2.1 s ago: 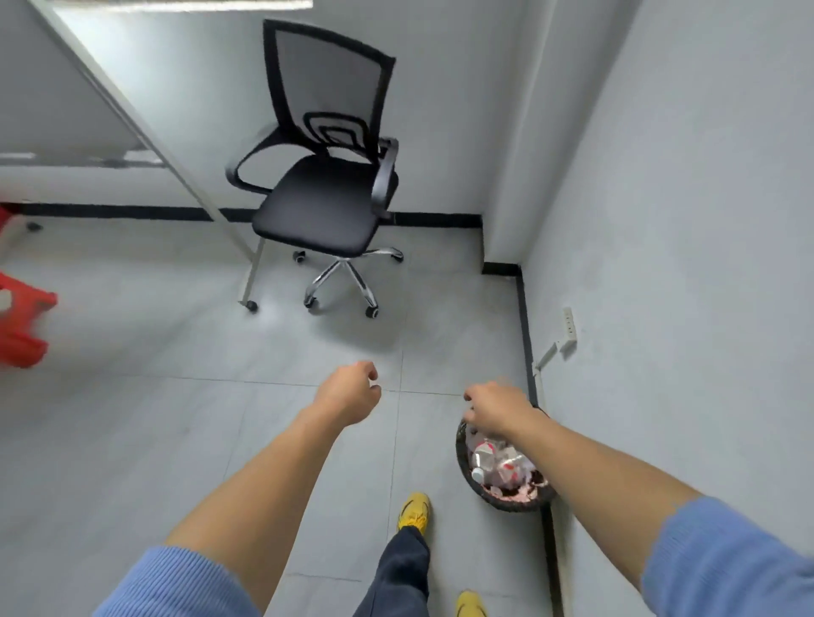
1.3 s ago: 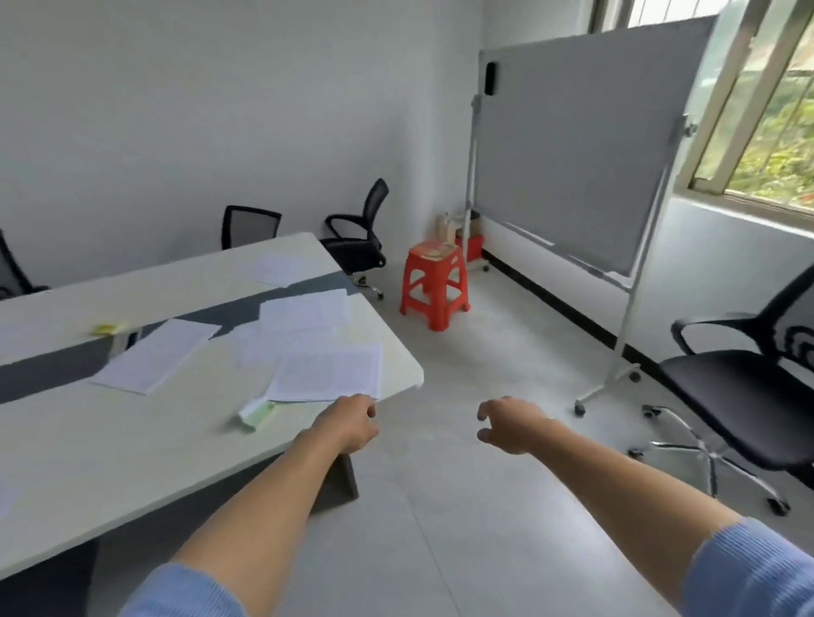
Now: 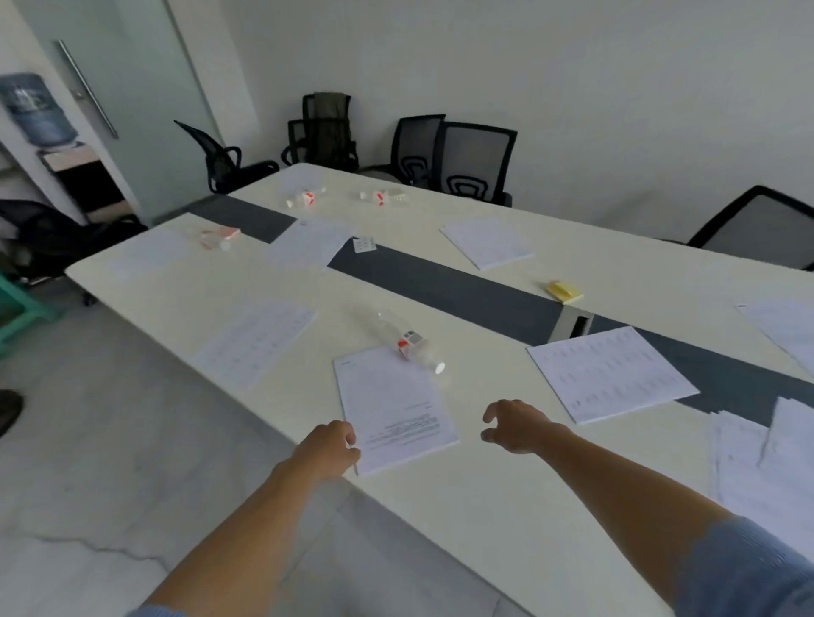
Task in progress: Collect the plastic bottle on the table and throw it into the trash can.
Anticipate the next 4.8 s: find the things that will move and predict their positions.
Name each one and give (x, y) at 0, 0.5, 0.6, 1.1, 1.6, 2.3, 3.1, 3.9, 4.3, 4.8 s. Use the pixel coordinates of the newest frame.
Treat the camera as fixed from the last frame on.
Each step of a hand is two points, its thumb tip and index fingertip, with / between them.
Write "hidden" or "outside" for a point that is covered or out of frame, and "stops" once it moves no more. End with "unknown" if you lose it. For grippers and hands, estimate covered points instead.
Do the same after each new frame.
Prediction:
clear plastic bottle with red label: (410, 343) (410, 343) (410, 343) (394, 334) (345, 320) (288, 275) (262, 279) (241, 303) (212, 443) outside
clear plastic bottle with red label: (210, 239) (210, 239) (210, 239) (210, 239) (210, 239) (210, 239) (212, 244) (214, 242) (193, 301) (288, 533)
left hand: (356, 450)/(350, 443) (289, 362)/(289, 359) (294, 356)/(294, 352) (289, 332)/(285, 321) (258, 335)/(264, 320) (206, 266)/(213, 269) (213, 231)/(204, 243) (202, 230)/(218, 242) (158, 299)/(187, 312) (236, 505)/(299, 544)
right hand: (481, 433)/(484, 420) (391, 355)/(399, 340) (392, 345)/(402, 326) (380, 334)/(399, 310) (322, 304)/(346, 289) (266, 255)/(293, 255) (232, 274)/(264, 266) (195, 286)/(214, 304) (145, 421)/(164, 451) outside

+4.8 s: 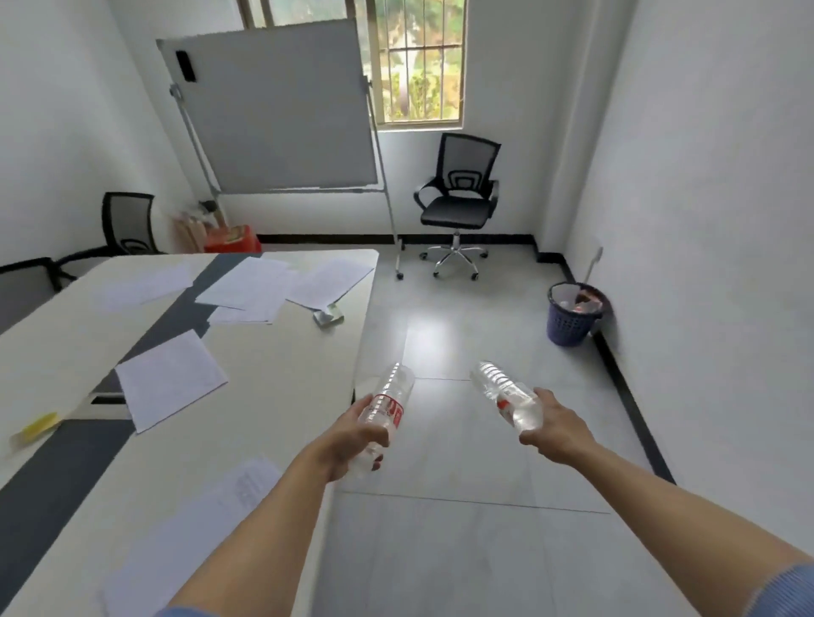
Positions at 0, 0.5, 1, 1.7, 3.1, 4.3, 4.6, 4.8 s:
clear plastic bottle with red label: (509, 396) (625, 307) (616, 254) (617, 242) (582, 260) hidden hidden hidden
clear plastic bottle with red label: (384, 412) (530, 303) (545, 245) (580, 229) (573, 251) hidden hidden hidden
left hand: (388, 446)/(385, 402) (531, 308)/(528, 295) (540, 243)/(542, 240) (568, 224)/(569, 225) (565, 248)/(567, 248) (446, 157)/(439, 158) (386, 178)/(374, 181) (356, 207)/(343, 211)
right hand: (521, 439)/(532, 392) (629, 329)/(645, 311) (620, 263)/(631, 259) (616, 242)/(626, 249) (584, 259)/(583, 264) (466, 151)/(459, 152) (397, 168)/(390, 169) (354, 190)/(341, 193)

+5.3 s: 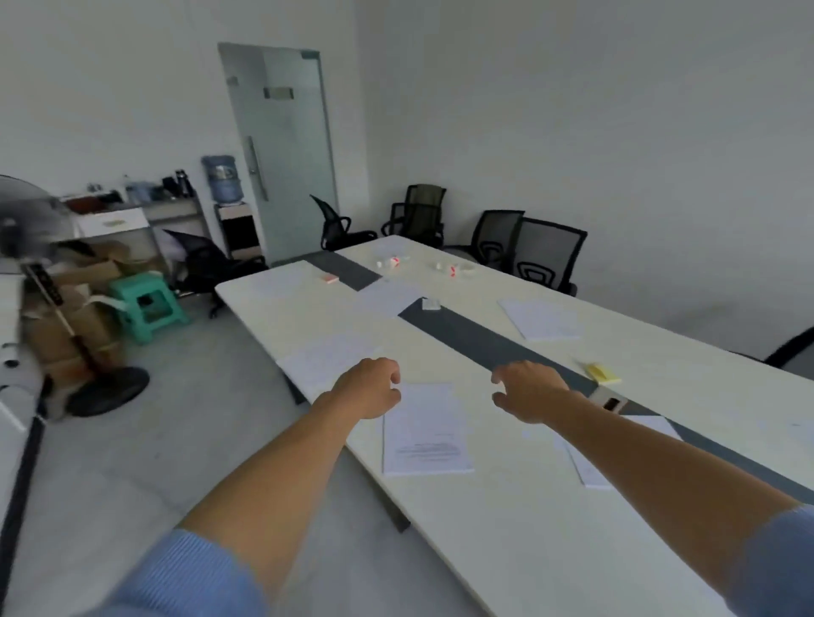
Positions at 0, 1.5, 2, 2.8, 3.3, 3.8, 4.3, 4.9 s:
left hand: (396, 391)/(396, 380) (112, 256)/(112, 256) (112, 226)/(112, 227) (207, 200)/(210, 200) (283, 194)/(286, 195) (345, 194)/(348, 196) (392, 201)/(396, 202) (408, 230)/(412, 234)
right hand: (495, 391)/(494, 378) (167, 249)/(167, 245) (161, 230)/(166, 228) (234, 208)/(240, 206) (296, 207)/(303, 207) (351, 208)/(358, 209) (382, 218)/(388, 221) (385, 248)/(392, 251)

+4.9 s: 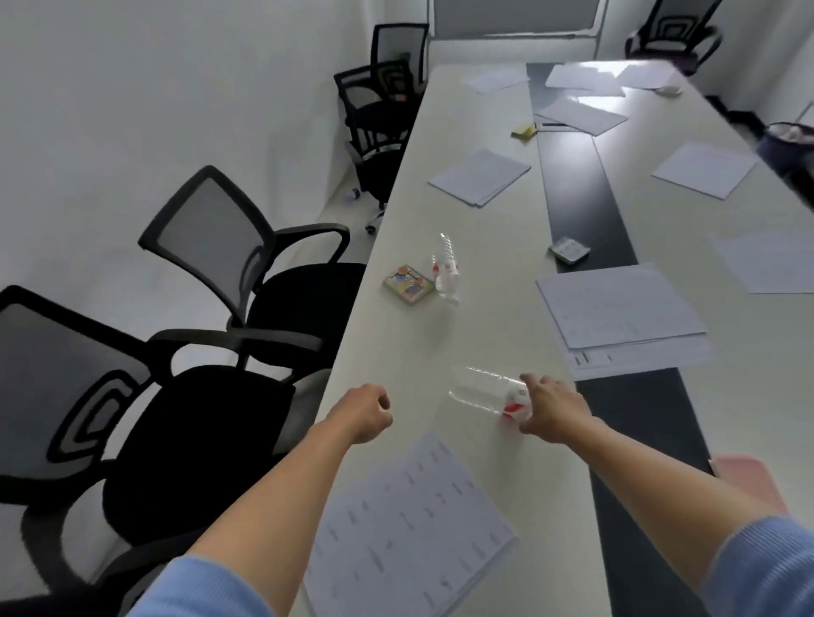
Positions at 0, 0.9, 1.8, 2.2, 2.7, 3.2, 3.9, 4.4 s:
clear plastic bottle with red label: (496, 394) (525, 315) (551, 370) (751, 501) outside hidden outside outside
clear plastic bottle with red label: (446, 268) (446, 269) (465, 307) (606, 410) outside outside outside outside
left hand: (388, 415)/(385, 407) (461, 290)/(446, 301) (439, 338)/(444, 345) (558, 434)/(557, 448) outside outside outside outside
right hand: (519, 423)/(524, 381) (517, 329)/(548, 312) (543, 413)/(577, 363) (737, 583)/outside outside unknown

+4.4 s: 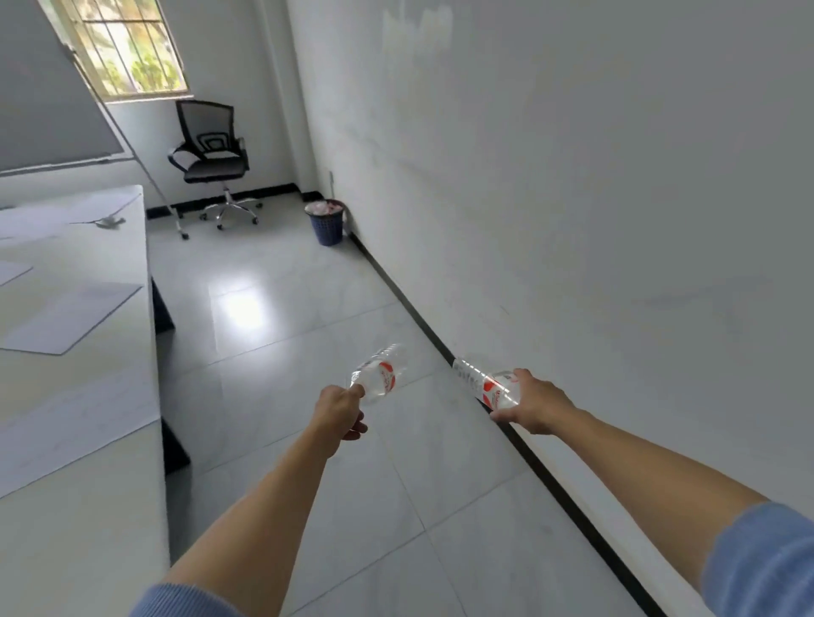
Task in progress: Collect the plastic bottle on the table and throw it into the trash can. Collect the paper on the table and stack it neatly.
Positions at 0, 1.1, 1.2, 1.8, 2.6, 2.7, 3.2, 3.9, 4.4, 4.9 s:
clear plastic bottle with red label: (488, 384) (368, 187) (363, 179) (323, 147) (329, 147) (328, 150) (330, 197) (326, 201) (310, 156) hidden
clear plastic bottle with red label: (380, 374) (317, 173) (314, 164) (284, 134) (296, 131) (297, 135) (311, 180) (314, 186) (303, 152) hidden
left hand: (360, 392)/(359, 405) (305, 181)/(308, 192) (303, 172)/(305, 181) (277, 142)/(279, 150) (288, 140)/(289, 145) (290, 144)/(289, 149) (305, 186)/(303, 188) (310, 191)/(308, 194) (289, 149)/(288, 152) (228, 117)/(224, 120)
right hand: (487, 417)/(512, 375) (373, 199)/(384, 191) (368, 191)/(378, 183) (321, 148)/(334, 151) (328, 145)/(335, 152) (327, 148)/(334, 155) (327, 192)/(331, 200) (324, 198)/(327, 202) (307, 154)/(308, 156) (256, 121)/(255, 123)

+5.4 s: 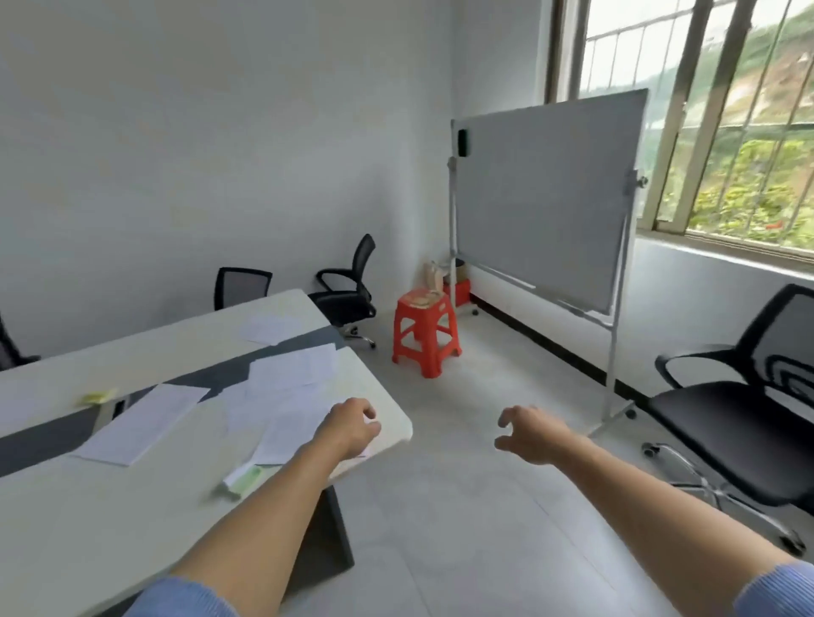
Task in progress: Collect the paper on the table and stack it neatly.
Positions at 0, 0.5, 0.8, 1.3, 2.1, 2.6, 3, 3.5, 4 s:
sheaf of paper with dense printed text: (293, 435) (293, 435) (293, 435) (293, 435) (310, 447) (306, 461) (258, 361) (266, 391) (278, 386)
left hand: (376, 421)/(372, 414) (239, 432)/(236, 432) (223, 431)/(218, 431) (267, 458)/(271, 453) (283, 460)/(275, 466) (262, 468)/(260, 471) (243, 378)/(248, 385) (241, 410)/(244, 407) (230, 392)/(231, 394)
right hand: (493, 440)/(499, 423) (337, 410)/(343, 399) (312, 399)/(318, 392) (314, 418)/(324, 396) (308, 440)/(333, 418) (325, 444)/(333, 442) (289, 359)/(286, 362) (285, 396)/(286, 390) (308, 365)/(305, 369)

